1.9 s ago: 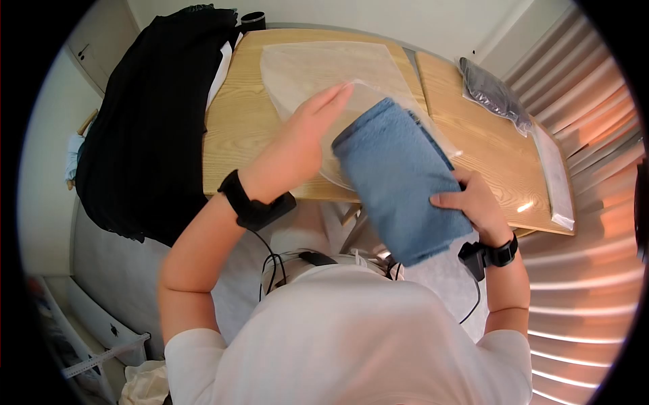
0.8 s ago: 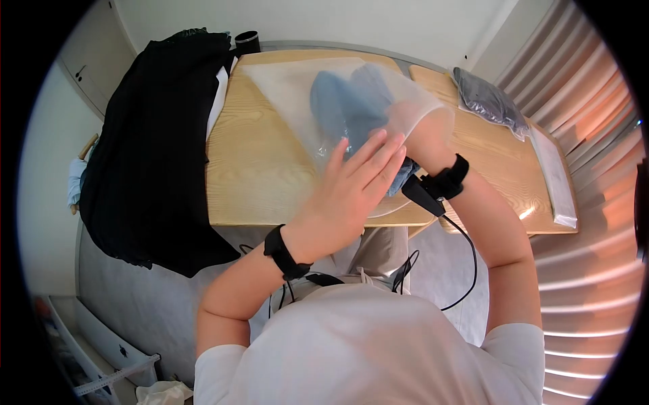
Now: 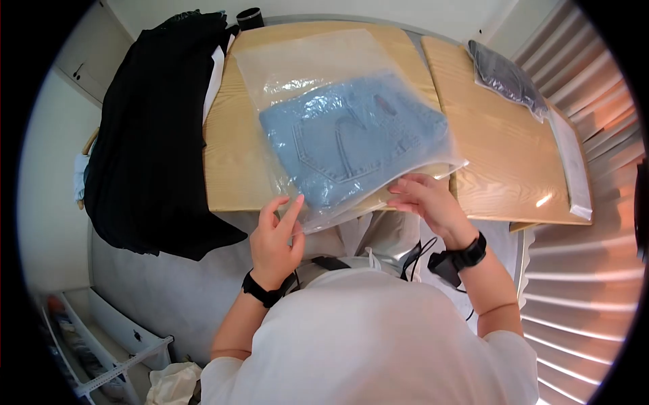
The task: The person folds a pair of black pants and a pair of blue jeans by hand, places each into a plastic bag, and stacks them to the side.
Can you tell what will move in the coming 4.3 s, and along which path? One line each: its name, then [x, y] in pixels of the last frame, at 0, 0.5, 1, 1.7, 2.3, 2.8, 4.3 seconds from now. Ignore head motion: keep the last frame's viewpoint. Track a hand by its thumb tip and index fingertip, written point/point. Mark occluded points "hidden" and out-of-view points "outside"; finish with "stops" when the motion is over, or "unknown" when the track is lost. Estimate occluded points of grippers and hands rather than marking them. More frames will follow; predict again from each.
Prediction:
folded blue jeans: [352, 137] [328, 109] [311, 64] [325, 65] [324, 69] [339, 78] [348, 119]
clear plastic bag: [340, 122] [332, 120] [332, 111] [329, 123] [334, 131] [349, 143] [346, 170]
left hand: [293, 226]/[301, 196] [284, 231]/[292, 203] [277, 233]/[282, 209] [260, 243]/[264, 223] [253, 245]/[243, 221] [256, 211]/[260, 226] [259, 184]/[267, 189]
right hand: [405, 177]/[400, 177] [368, 128]/[365, 123] [345, 70]/[342, 74] [349, 83]/[342, 85] [404, 262]/[385, 255] [455, 198]/[462, 192] [447, 179]/[433, 175]

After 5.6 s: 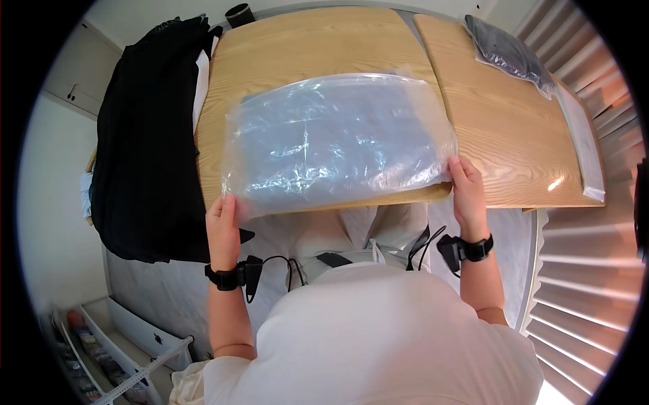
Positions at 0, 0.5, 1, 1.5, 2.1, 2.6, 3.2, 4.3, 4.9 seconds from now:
folded blue jeans: [337, 140] [336, 142] [338, 137] [327, 136] [331, 135] [330, 137] [326, 130] [336, 136] [345, 126]
clear plastic bag: [339, 140] [337, 140] [341, 135] [327, 134] [332, 132] [333, 134] [328, 126] [336, 133] [346, 122]
left hand: [224, 191]/[239, 198] [234, 184]/[246, 200] [233, 178]/[246, 193] [316, 173]/[314, 134] [322, 179]/[316, 138] [308, 182]/[306, 133] [313, 180]/[317, 137] [285, 208]/[280, 167] [242, 188]/[250, 142]
right hand: [452, 155]/[441, 163] [459, 140]/[448, 157] [341, 189]/[332, 158] [347, 162]/[341, 134] [353, 156]/[350, 129] [397, 144]/[397, 116] [340, 146]/[339, 119] [435, 165]/[432, 150] [470, 124]/[458, 102]

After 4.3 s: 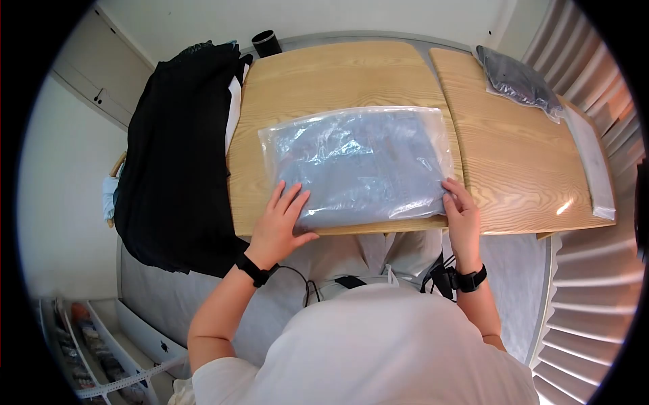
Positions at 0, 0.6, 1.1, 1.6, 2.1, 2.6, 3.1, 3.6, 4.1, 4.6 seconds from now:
folded blue jeans: [359, 167] [368, 159] [334, 86] [351, 110] [361, 176] [361, 174] [369, 169] [373, 160] [369, 159] [494, 145]
clear plastic bag: [359, 165] [369, 156] [332, 84] [349, 109] [360, 178] [359, 175] [368, 170] [371, 162] [367, 162] [490, 152]
left hand: [310, 230]/[308, 193] [274, 209]/[284, 168] [253, 117]/[245, 95] [272, 137]/[276, 134] [265, 168]/[263, 167] [278, 126]/[282, 131] [284, 210]/[285, 206] [302, 197]/[305, 187] [280, 209]/[289, 204] [307, 199]/[308, 194]
right hand: [446, 194]/[444, 181] [475, 156]/[466, 136] [420, 75]/[425, 54] [433, 118]/[428, 116] [440, 228]/[453, 180] [442, 227]/[447, 194] [445, 208]/[456, 185] [436, 180]/[426, 181] [404, 165]/[394, 167] [555, 125]/[546, 123]

